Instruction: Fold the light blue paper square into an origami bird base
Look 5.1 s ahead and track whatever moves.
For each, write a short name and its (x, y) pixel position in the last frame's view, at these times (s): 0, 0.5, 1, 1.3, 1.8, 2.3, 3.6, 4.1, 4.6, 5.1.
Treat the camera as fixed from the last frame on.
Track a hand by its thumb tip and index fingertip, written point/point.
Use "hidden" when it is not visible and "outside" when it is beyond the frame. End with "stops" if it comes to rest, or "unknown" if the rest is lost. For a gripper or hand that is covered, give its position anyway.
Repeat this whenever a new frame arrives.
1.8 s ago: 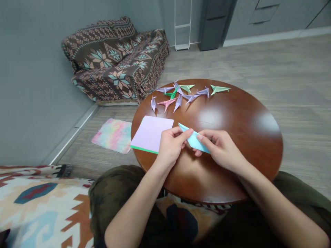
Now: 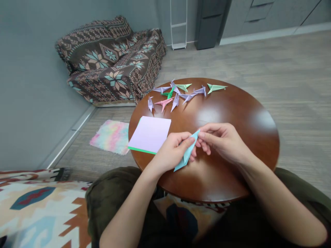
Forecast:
light blue folded paper: (188, 152) (185, 154) (188, 151) (186, 145) (185, 143) (185, 154) (190, 148) (191, 148) (193, 142) (178, 129)
left hand: (201, 138)/(197, 149) (200, 139)/(199, 150) (195, 141)/(198, 153) (198, 143)/(195, 155) (198, 141)/(198, 151) (199, 142)/(199, 151) (195, 129)/(195, 130) (190, 128)/(189, 129) (197, 133)/(192, 137) (179, 124)/(176, 126)
right hand: (197, 136)/(197, 140) (197, 137)/(197, 138) (196, 142)/(197, 141) (196, 143)/(199, 141) (198, 137)/(200, 141) (197, 138)/(199, 140) (189, 141)/(191, 147) (190, 143)/(192, 149) (195, 139)/(195, 143) (201, 139)/(200, 141)

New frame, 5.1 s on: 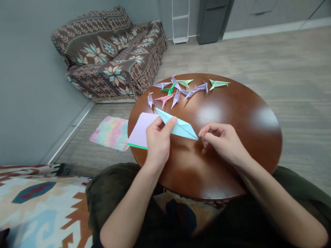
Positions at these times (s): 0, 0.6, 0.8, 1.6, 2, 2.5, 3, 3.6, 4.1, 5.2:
light blue folded paper: (178, 126) (190, 118) (189, 120) (194, 125) (186, 121) (182, 122) (194, 132) (195, 135) (198, 125) (191, 131)
left hand: (180, 120)/(177, 123) (164, 110)/(177, 120) (192, 123)/(190, 128) (198, 130)/(195, 136) (191, 125)/(186, 133) (182, 124)/(177, 131) (195, 132)/(187, 136) (187, 125)/(185, 130) (187, 126)/(182, 125) (185, 120)/(192, 125)
right hand: (202, 137)/(201, 139) (208, 120)/(213, 120) (204, 124)/(215, 121) (196, 136)/(208, 131) (198, 136)/(211, 129) (201, 131)/(204, 125) (193, 141)/(193, 142) (193, 138)/(190, 136) (202, 126)/(201, 125) (193, 136)/(194, 135)

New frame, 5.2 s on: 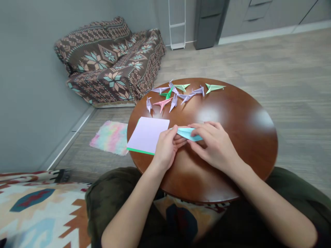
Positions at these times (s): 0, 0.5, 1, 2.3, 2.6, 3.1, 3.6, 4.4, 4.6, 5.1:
light blue folded paper: (188, 134) (190, 131) (192, 132) (196, 142) (196, 142) (195, 145) (191, 150) (192, 155) stops
left hand: (181, 124)/(189, 128) (195, 134)/(193, 128) (191, 130)/(189, 129) (204, 137)/(203, 152) (202, 138)/(204, 151) (202, 136)/(202, 150) (199, 135)/(200, 145) (201, 136)/(203, 149) stops
right hand: (191, 139)/(191, 138) (194, 135)/(194, 138) (195, 135)/(200, 137) (193, 131)/(201, 138) (194, 131)/(200, 139) (194, 130)/(201, 143) (197, 130)/(198, 134) stops

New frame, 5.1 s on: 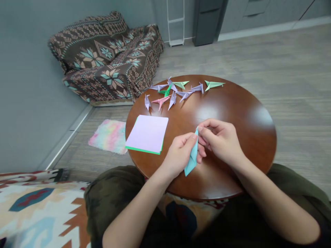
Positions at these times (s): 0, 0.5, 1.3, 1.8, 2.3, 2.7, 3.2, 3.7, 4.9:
light blue folded paper: (192, 154) (193, 154) (194, 153) (189, 151) (189, 140) (186, 144) (191, 148) (188, 146) (191, 138)
left hand: (202, 133)/(203, 146) (203, 132)/(202, 150) (203, 134)/(205, 148) (199, 136)/(201, 147) (194, 138)/(192, 143) (192, 144)/(190, 145) (195, 148)/(188, 143) (191, 142)/(189, 141) (196, 131)/(191, 137)
right hand: (196, 129)/(199, 134) (190, 132)/(196, 135) (197, 127)/(199, 133) (195, 129)/(199, 134) (199, 132)/(201, 138) (195, 138)/(196, 144) (192, 144)/(195, 152) (193, 142)/(194, 148) (192, 137)/(194, 140)

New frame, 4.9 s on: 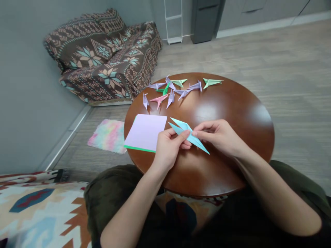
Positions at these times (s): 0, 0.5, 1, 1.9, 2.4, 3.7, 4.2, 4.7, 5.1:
light blue folded paper: (189, 136) (188, 137) (190, 137) (178, 127) (172, 125) (192, 130) (191, 130) (189, 131) (194, 137)
left hand: (194, 129)/(189, 135) (191, 128)/(187, 134) (194, 130)/(189, 133) (193, 128)/(189, 136) (188, 124)/(184, 130) (202, 135)/(197, 143) (197, 138)/(193, 145) (181, 124)/(176, 130) (189, 128)/(186, 134)
right hand: (190, 135)/(192, 138) (189, 139)/(192, 141) (191, 135)/(193, 137) (194, 134)/(194, 137) (197, 135)/(196, 137) (197, 135)/(199, 137) (196, 128)/(198, 122) (190, 140)/(193, 131) (190, 136)/(191, 138)

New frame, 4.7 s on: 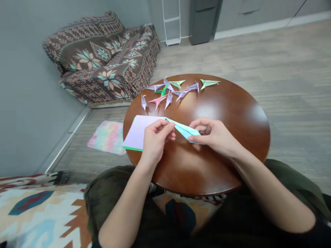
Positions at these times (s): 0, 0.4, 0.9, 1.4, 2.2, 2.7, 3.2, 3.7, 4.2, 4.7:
light blue folded paper: (186, 132) (191, 137) (190, 131) (179, 126) (191, 138) (191, 137) (194, 142) (193, 144) (193, 139) (191, 137)
left hand: (178, 124)/(173, 130) (186, 128)/(183, 134) (193, 129)/(189, 135) (177, 122)/(172, 129) (188, 129)/(181, 136) (178, 121)/(174, 129) (188, 129)/(182, 132) (180, 123)/(176, 126) (192, 131)/(186, 133) (188, 130)/(183, 131)
right hand: (187, 140)/(190, 131) (187, 136)/(188, 138) (192, 138)/(194, 141) (190, 138)/(191, 136) (185, 141)/(194, 144) (185, 141)/(194, 144) (184, 142)/(192, 142) (184, 144)/(192, 144) (187, 134)/(190, 137) (193, 135)/(193, 137)

